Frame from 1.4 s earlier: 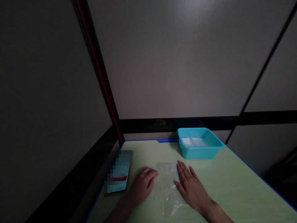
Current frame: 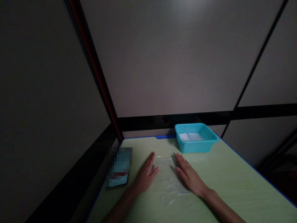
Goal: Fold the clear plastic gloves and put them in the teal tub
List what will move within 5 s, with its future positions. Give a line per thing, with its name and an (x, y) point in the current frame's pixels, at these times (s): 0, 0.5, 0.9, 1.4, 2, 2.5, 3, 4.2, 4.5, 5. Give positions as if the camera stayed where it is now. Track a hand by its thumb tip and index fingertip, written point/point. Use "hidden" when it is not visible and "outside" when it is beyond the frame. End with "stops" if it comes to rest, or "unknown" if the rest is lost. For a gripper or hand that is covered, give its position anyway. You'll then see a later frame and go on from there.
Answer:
left hand: (158, 169)/(155, 155) (153, 162)/(154, 157) (153, 162)/(154, 157) (153, 162)/(154, 158) (176, 183)/(172, 159) (166, 185)/(163, 162) (158, 169)/(157, 155) (157, 160)/(167, 167) stops
right hand: (176, 170)/(175, 157) (181, 177)/(177, 161) (176, 175)/(175, 159) (173, 173)/(173, 157) (171, 174)/(172, 159) (170, 175)/(172, 158) (185, 165)/(180, 158) (193, 193)/(185, 190) (188, 185)/(183, 182) (187, 182)/(181, 179)

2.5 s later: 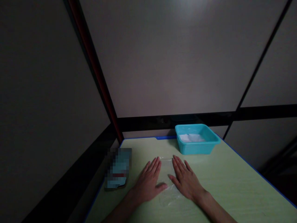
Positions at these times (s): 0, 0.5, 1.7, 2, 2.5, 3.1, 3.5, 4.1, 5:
clear plastic glove: (167, 180) (169, 179) (168, 179) (169, 179) (169, 177) (168, 174) (166, 167) stops
left hand: (166, 187)/(163, 163) (158, 171)/(156, 156) (157, 161)/(167, 168) (157, 161)/(167, 168) (157, 162)/(167, 169) (157, 164)/(159, 168) (157, 163)/(157, 161) (156, 170)/(154, 156) (180, 189)/(180, 167)
right hand: (170, 177)/(172, 160) (184, 167)/(180, 159) (193, 197)/(185, 193) (188, 188)/(182, 185) (187, 184)/(180, 181) (185, 179)/(182, 181) (182, 167)/(179, 162) (183, 166)/(178, 158) (188, 178)/(182, 174)

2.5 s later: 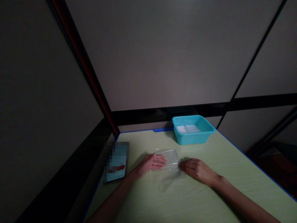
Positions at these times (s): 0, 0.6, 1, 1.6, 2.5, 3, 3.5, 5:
clear plastic glove: (168, 167) (166, 164) (164, 157) stops
left hand: (155, 153)/(165, 159) (155, 156)/(157, 159) (155, 155)/(155, 152) (154, 161)/(152, 148) (178, 176)/(177, 157) unknown
right hand: (185, 172)/(178, 170) (182, 168)/(180, 169) (180, 156)/(176, 153) (180, 156)/(175, 148) (186, 166)/(179, 163) (184, 166)/(179, 162) (184, 166)/(178, 160) (181, 167)/(176, 158)

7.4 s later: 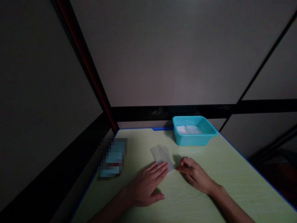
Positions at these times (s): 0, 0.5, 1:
left hand: (166, 200)/(171, 170) (169, 200)/(173, 170) (161, 187)/(166, 163)

